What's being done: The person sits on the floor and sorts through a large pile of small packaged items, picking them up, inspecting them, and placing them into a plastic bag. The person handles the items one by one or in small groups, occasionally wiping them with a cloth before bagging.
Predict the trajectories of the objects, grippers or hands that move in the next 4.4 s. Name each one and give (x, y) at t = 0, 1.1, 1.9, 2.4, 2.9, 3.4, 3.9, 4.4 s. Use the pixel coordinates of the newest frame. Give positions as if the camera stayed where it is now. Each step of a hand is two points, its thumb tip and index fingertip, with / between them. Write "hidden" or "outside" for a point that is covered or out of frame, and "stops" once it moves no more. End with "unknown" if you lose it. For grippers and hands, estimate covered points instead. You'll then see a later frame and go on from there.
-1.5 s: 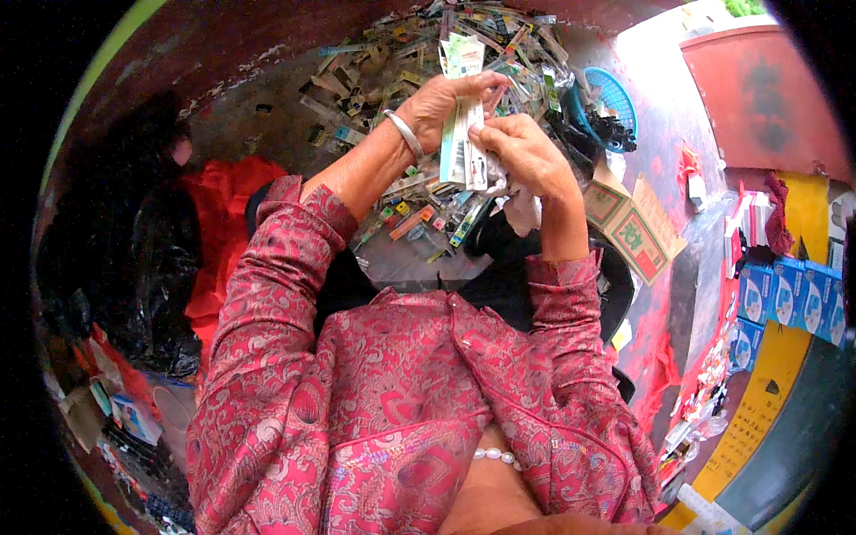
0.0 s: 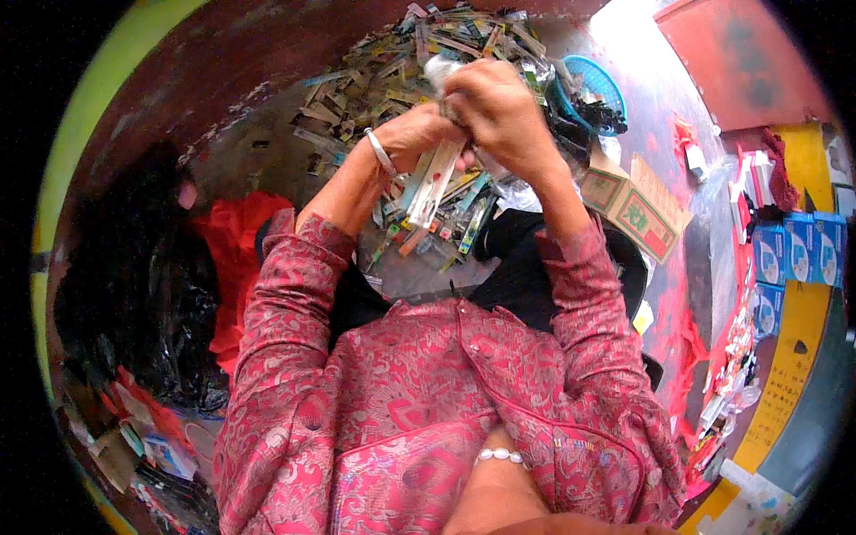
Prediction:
bundle of green and white refill packets: (436, 167) (411, 109) (411, 68) (383, 85) (394, 115) (511, 106) (625, 229) (622, 225)
grey wiping cloth: (449, 83) (470, 202) (438, 102) (556, 99) (464, 171) (473, 168) stops
clear plastic bag: (519, 195) (519, 195) (519, 195) (519, 195) (519, 195) (519, 195) (539, 220) (523, 218)
left hand: (475, 126)/(480, 132) (424, 63)/(431, 85) (423, 58)/(451, 68) (387, 39)/(394, 51) (386, 71)/(400, 86) (528, 88)/(518, 91) (561, 214)/(552, 216) (533, 240)/(521, 234)
right hand: (460, 96)/(462, 83) (421, 154)/(420, 154) (412, 141)/(409, 137) (567, 51)/(558, 49) (451, 147)/(453, 150) (500, 141)/(484, 136) (625, 225)/(618, 224) (619, 222)/(610, 220)

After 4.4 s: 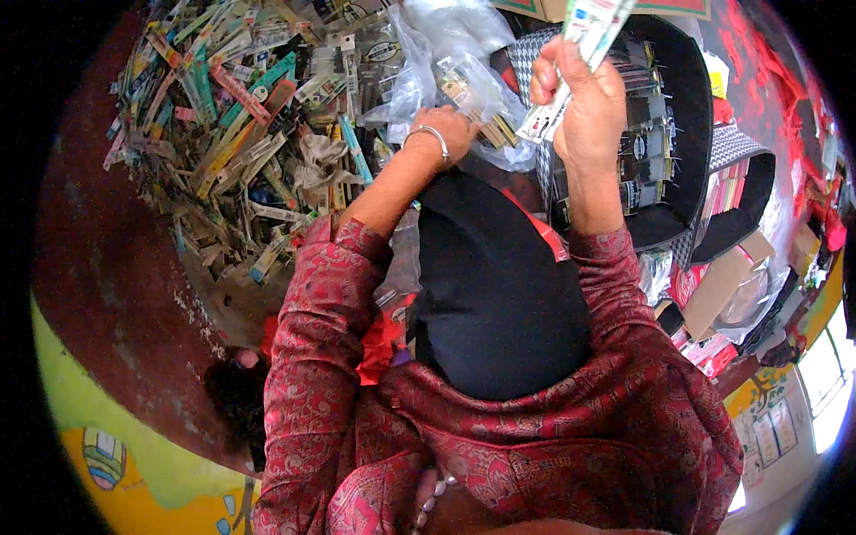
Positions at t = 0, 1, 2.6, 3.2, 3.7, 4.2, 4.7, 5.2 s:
bundle of green and white refill packets: (575, 64) (469, 113) (463, 84) (462, 105) (454, 104) hidden hidden hidden
clear plastic bag: (457, 74) (443, 62) (433, 85) (447, 59) (442, 56) (384, 116) (329, 131) (329, 131)
left hand: (477, 132)/(460, 127) (429, 145)/(431, 120) (429, 145)/(427, 123) (430, 145)/(427, 121) (426, 148)/(433, 126) (213, 355)/(242, 358) (223, 383)/(206, 350) (217, 386)/(217, 365)
right hand: (568, 44)/(547, 49) (491, 141)/(503, 139) (454, 103)/(453, 89) (470, 120)/(488, 118) (461, 141)/(479, 140) (372, 85)/(404, 71) (164, 225)/(160, 211) (287, 150)/(273, 134)

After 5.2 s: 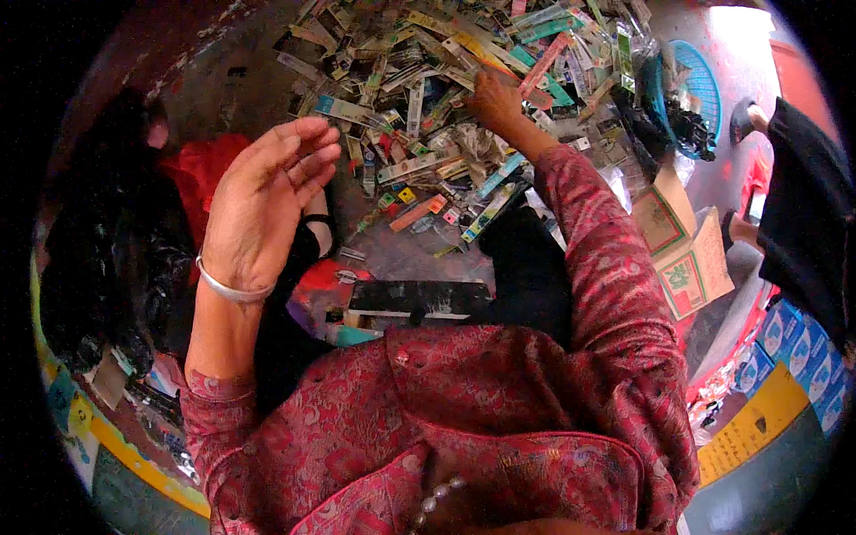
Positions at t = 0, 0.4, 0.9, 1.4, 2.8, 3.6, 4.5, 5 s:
stack of yellow, white and black refill packets: hidden hidden hidden hidden (293, 169) (323, 172) (351, 171) (342, 163)
left hand: (290, 138)/(323, 124) (330, 132)/(357, 124) (337, 127)/(357, 116) (325, 121)/(338, 110) (287, 106)/(320, 107) (340, 131)/(359, 128) (380, 161)/(391, 139) (356, 145)/(372, 131)
right hand: (473, 102)/(486, 85) (507, 81)/(509, 75) (486, 74)/(496, 69) (448, 71)/(440, 77) (496, 72)/(490, 53) (352, 120)/(352, 129) (393, 110)/(376, 109) (428, 69)/(417, 70)

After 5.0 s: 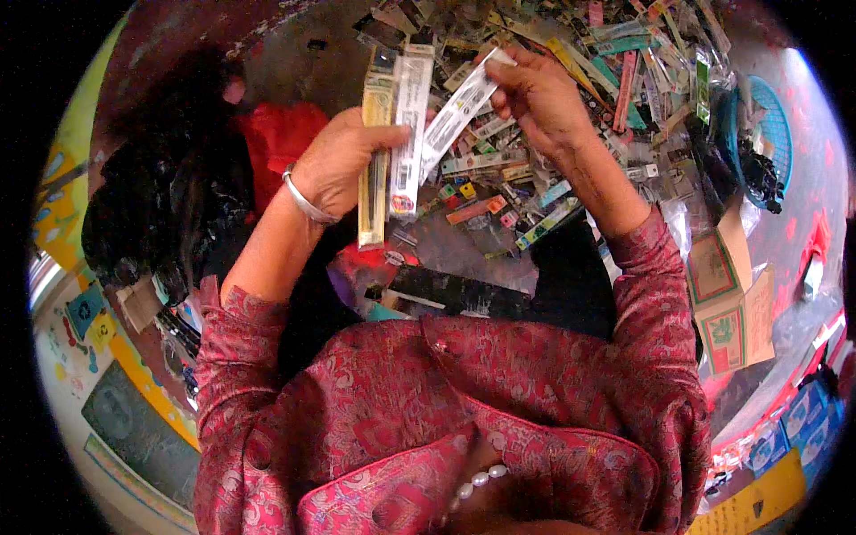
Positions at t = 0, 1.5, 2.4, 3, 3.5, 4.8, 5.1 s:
stack of yellow, white and black refill packets: (393, 144) (423, 143) (450, 178) (443, 171) (445, 175) (345, 133) (343, 134)
left hand: (408, 129)/(428, 118) (452, 147)/(460, 125) (454, 199)/(465, 181) (455, 189)/(460, 168) (466, 168)/(480, 157) (360, 78)/(384, 82) (343, 76)/(369, 77)
right hand: (490, 65)/(479, 64) (480, 96)/(480, 80) (488, 95)/(473, 101) (489, 103)/(481, 111) (498, 105)/(491, 97) (517, 73)/(517, 71) (470, 126)/(462, 109)

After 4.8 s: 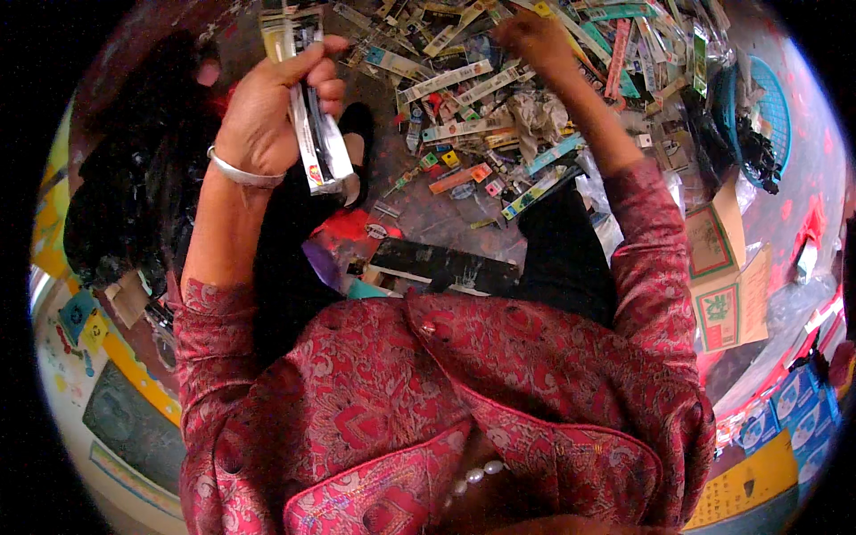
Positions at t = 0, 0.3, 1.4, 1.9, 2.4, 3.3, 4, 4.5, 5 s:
stack of yellow, white and black refill packets: (308, 102) (304, 103) (303, 100) (323, 116) (352, 96) (378, 113) (394, 98) (394, 114) (374, 115)
white barcode refill packets: hidden hidden hidden (503, 54) (433, 77) (465, 108) (411, 105) (400, 124) (377, 122)
left hand: (321, 42)/(350, 45) (302, 41)/(332, 40) (306, 46)/(335, 42) (332, 50)/(361, 53) (374, 40)/(396, 55) (392, 58)/(396, 74) (392, 59)/(426, 75) (419, 92)/(430, 100) (411, 98)/(419, 87)
right hand: (499, 34)/(500, 33) (451, 93)/(442, 75) (544, 27)/(553, 26) (484, 16)/(476, 28) (404, 60)/(394, 80) (455, 86)/(428, 52) (411, 99)/(410, 107) (410, 109)/(423, 93) (579, 80)/(589, 66)

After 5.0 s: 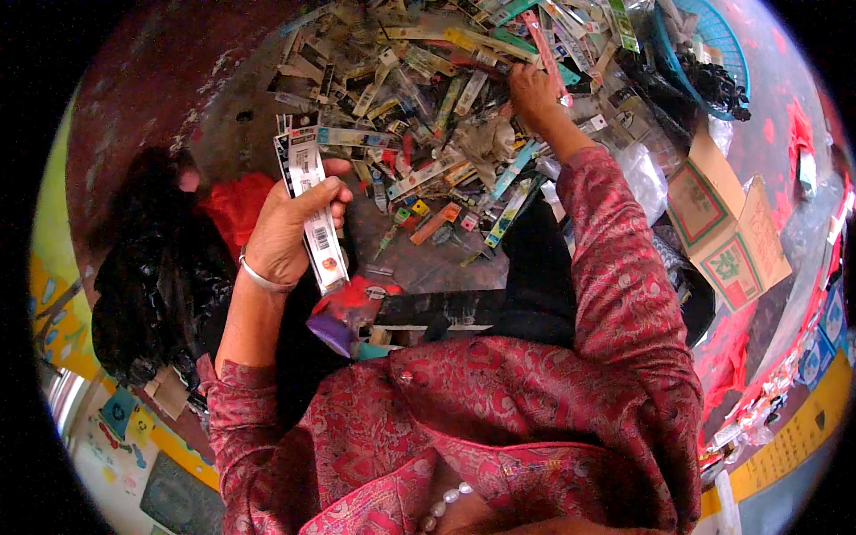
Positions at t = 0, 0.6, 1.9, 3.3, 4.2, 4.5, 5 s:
long orange packet: hidden (521, 97) (521, 97) (503, 91) (536, 88) (530, 77) (524, 57)
black refill packet: (498, 64) hidden (582, 86) (584, 92) (573, 77) (570, 73) (571, 64)
right hand: (518, 88)/(521, 71) (570, 57)/(575, 56) (570, 99)/(565, 97) (539, 105)/(548, 99) (547, 103)/(539, 89) (544, 105)/(540, 85) (543, 97)/(541, 80)

